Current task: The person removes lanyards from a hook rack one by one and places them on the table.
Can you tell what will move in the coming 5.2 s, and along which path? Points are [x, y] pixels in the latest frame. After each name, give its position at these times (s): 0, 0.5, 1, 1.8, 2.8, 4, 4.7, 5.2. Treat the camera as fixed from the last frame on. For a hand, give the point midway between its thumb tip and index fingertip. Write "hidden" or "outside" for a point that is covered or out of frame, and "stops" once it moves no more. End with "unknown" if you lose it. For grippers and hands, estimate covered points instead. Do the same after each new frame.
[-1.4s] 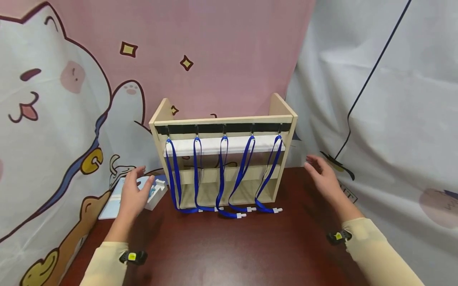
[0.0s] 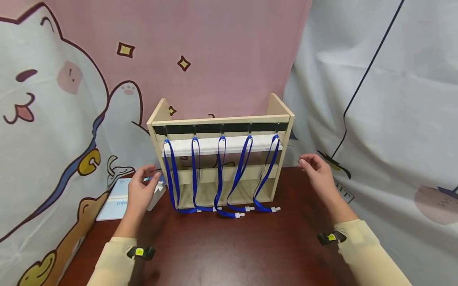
blue lanyard with white clip: [267, 174] [267, 174] [267, 174] [267, 174] [270, 173] [310, 144] [303, 128] [298, 141]
left hand: [161, 170] [165, 164] [166, 163] stops
right hand: [306, 160] [304, 151] [302, 149] [287, 141] [289, 134] [331, 90] [321, 87] [314, 104]

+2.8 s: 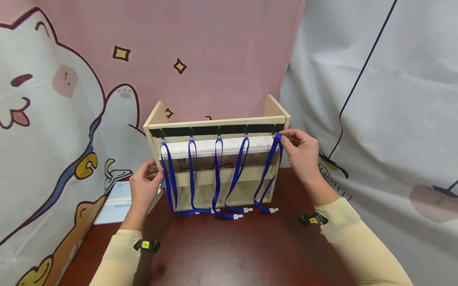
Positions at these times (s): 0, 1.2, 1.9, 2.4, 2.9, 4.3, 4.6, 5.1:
blue lanyard with white clip: [267, 174] [306, 144] [302, 128] [297, 140] [297, 154] [297, 182] stops
right hand: [285, 135] [326, 91] [316, 88] [310, 105] [307, 118] [304, 151] [298, 156] [289, 162]

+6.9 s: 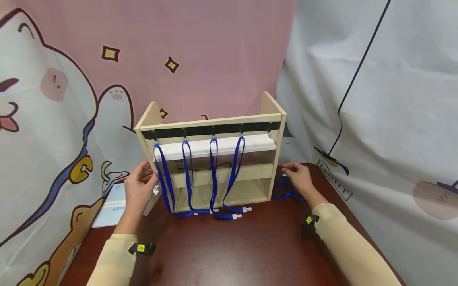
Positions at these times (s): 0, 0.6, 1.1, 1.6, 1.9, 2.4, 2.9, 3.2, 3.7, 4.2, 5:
blue lanyard with white clip: [233, 176] [233, 176] [233, 176] [233, 176] [233, 176] [234, 176] [240, 176] [246, 174] [270, 171] [310, 169] [347, 147]
right hand: [289, 168] [298, 157] [273, 155] [253, 147] [248, 142] [248, 140] [253, 140] [258, 137] [286, 127] [338, 108] [375, 99]

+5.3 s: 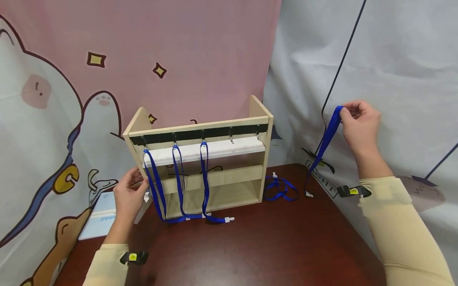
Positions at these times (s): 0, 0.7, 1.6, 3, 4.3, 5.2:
blue lanyard with white clip: [323, 148] [332, 161] [319, 187] [315, 203] stops
right hand: [349, 107] [354, 119] [333, 149] [320, 182] [316, 182] [306, 163]

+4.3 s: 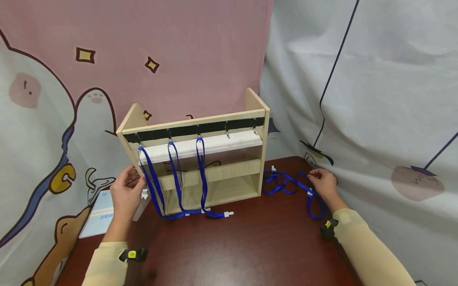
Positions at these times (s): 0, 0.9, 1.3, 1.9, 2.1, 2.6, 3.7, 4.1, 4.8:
blue lanyard with white clip: [313, 196] [306, 205] stops
blue lanyard with white clip: [205, 180] [205, 180] [205, 180] [205, 180] [205, 180] [208, 179] [225, 169] [241, 162] [286, 155]
right hand: [315, 175] [304, 157] [263, 156] [207, 143] [206, 140] [207, 139] [224, 125] [252, 113] [303, 100]

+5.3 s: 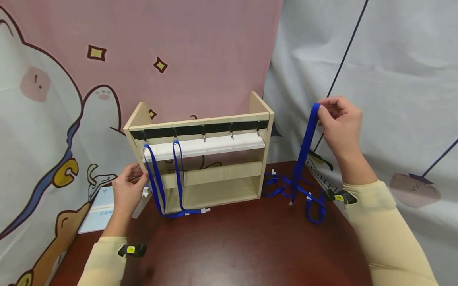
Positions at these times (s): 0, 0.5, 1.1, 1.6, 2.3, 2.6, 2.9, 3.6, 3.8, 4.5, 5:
blue lanyard with white clip: [304, 153] [303, 158] [296, 173] [294, 190] [287, 205] [286, 207] [285, 210] [283, 217] stops
right hand: [324, 104] [323, 113] [311, 133] [304, 150] [301, 170] [297, 177] [293, 186] [286, 204] [285, 206] [282, 210] [281, 208]

